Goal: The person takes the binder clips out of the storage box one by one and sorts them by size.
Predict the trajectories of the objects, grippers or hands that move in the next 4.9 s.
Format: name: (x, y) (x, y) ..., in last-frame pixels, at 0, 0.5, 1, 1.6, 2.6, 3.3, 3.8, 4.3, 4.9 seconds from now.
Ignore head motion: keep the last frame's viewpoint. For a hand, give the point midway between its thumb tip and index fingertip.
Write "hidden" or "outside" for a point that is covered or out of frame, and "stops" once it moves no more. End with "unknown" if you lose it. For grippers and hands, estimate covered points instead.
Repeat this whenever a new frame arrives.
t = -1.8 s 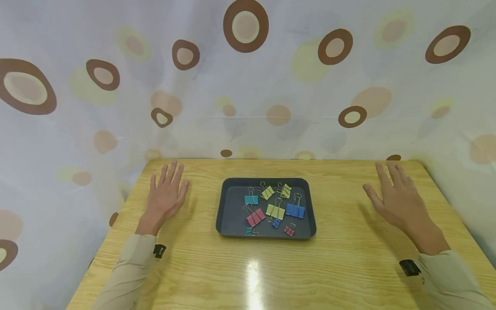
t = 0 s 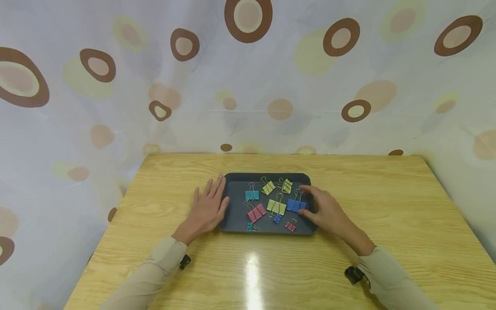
large blue binder clip: (296, 205) (295, 206) (294, 207) (297, 201) (326, 187) (335, 185) stops
right hand: (303, 197) (301, 202) (300, 205) (304, 198) (332, 185) (341, 181) (340, 182) (341, 183) (348, 176)

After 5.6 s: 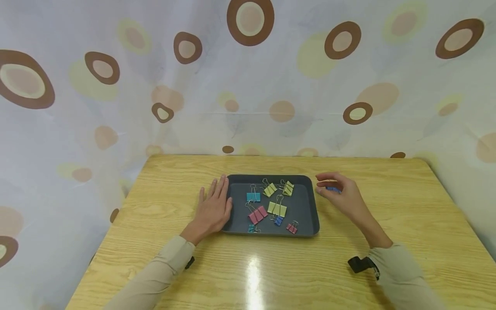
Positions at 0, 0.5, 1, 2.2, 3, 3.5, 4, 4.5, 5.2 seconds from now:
large yellow binder clip: (277, 209) (277, 209) (277, 209) (278, 204) (303, 192) (311, 185) (315, 184) (329, 183) (358, 181)
right hand: (319, 182) (295, 193) (283, 202) (284, 198) (306, 187) (319, 183) (322, 182) (336, 179) (365, 178)

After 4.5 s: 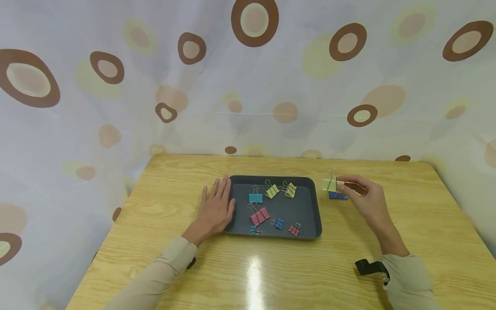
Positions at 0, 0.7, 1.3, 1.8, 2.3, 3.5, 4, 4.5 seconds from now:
large yellow binder clip: (332, 185) (362, 184) (367, 191) (369, 196) stops
right hand: (340, 182) (369, 181) (375, 188) (376, 190) (377, 190) (364, 180) (342, 184) (319, 192)

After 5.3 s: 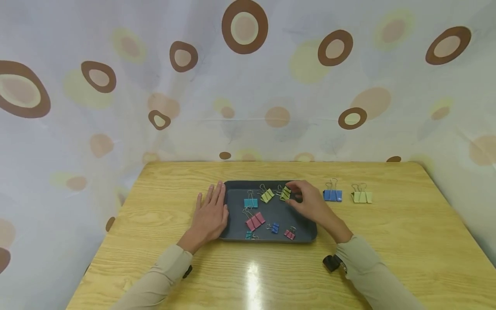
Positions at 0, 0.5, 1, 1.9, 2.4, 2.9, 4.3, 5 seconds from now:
medium yellow binder clip: (285, 194) (284, 194) (284, 197) (293, 199) (302, 202) (307, 205) (336, 216) (337, 218)
right hand: (291, 192) (285, 193) (285, 196) (292, 197) (301, 200) (309, 203) (338, 212) (342, 211)

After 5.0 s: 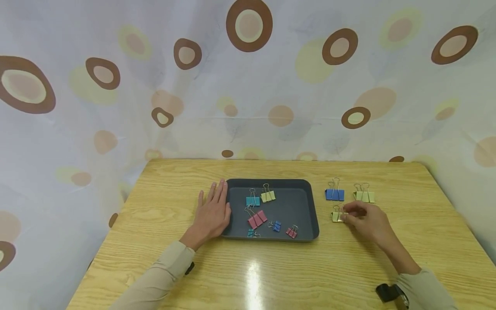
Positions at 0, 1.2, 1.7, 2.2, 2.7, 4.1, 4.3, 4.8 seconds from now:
medium yellow binder clip: (267, 196) (267, 196) (267, 196) (267, 196) (267, 197) (279, 200) (282, 203) (295, 205)
right hand: (344, 210) (304, 200) (287, 195) (277, 194) (272, 195) (285, 197) (288, 199) (300, 202)

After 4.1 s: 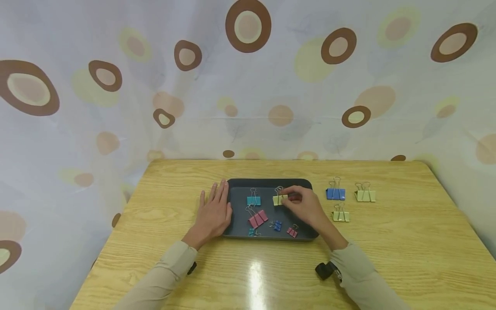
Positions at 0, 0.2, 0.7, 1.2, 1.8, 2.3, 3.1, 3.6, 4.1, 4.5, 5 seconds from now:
medium yellow binder clip: (280, 200) (283, 203) (295, 205) (311, 212) (341, 214) (358, 217) (373, 219) stops
right hand: (285, 196) (289, 199) (301, 202) (316, 208) (345, 209) (363, 212) (377, 213) (376, 212) (381, 203) (358, 202) (330, 202)

